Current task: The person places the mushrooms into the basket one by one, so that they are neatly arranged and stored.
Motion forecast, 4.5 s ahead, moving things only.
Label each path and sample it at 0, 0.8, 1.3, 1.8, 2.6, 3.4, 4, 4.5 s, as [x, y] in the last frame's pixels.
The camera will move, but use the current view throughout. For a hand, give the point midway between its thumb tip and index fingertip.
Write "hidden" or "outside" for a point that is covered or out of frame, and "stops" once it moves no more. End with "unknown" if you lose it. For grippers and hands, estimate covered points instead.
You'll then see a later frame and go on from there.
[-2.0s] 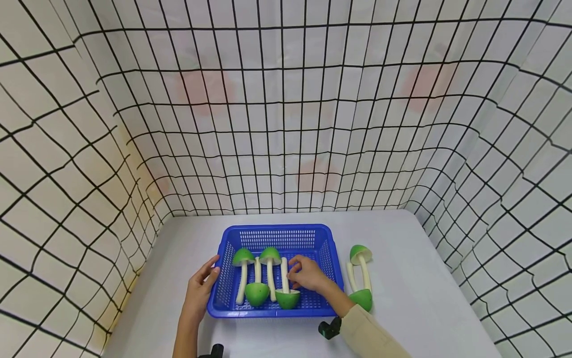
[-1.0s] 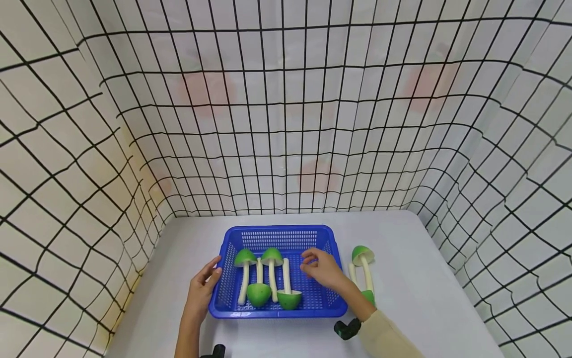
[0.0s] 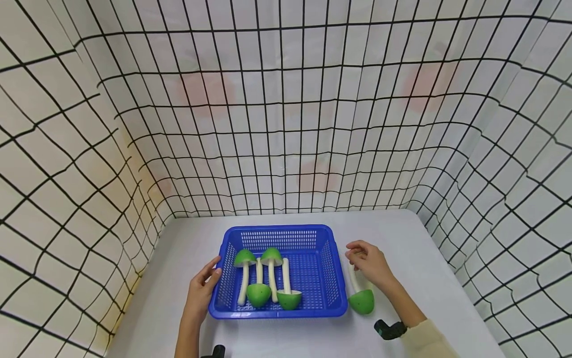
green-capped toy mushroom: [365, 263] [365, 263] [365, 263] [365, 263] [365, 263] [372, 260] [369, 252] [359, 245]
right hand: [350, 250] [372, 259] [384, 270] [382, 277] [370, 279] [377, 272] [373, 263] [363, 257]

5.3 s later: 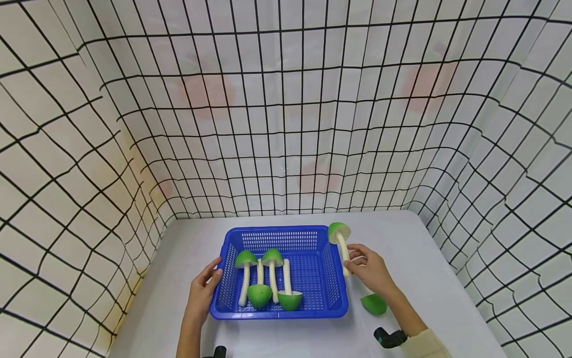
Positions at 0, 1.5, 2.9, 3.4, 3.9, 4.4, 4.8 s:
green-capped toy mushroom: [342, 243] [310, 249] [301, 270] stops
right hand: [349, 254] [316, 260] [307, 279] [311, 264] [339, 253] [361, 264] [362, 272]

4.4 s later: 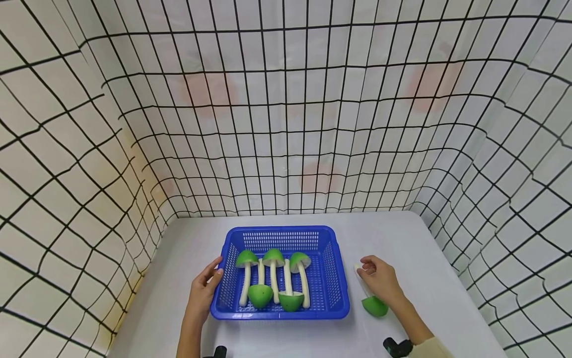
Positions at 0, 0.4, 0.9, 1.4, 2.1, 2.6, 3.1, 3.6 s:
green-capped toy mushroom: [372, 299] [372, 299] [371, 295] [369, 275] [334, 266] [321, 276] [316, 284] [317, 285]
right hand: [362, 265] [364, 273] [367, 279] [368, 257] [335, 250] [321, 258] stops

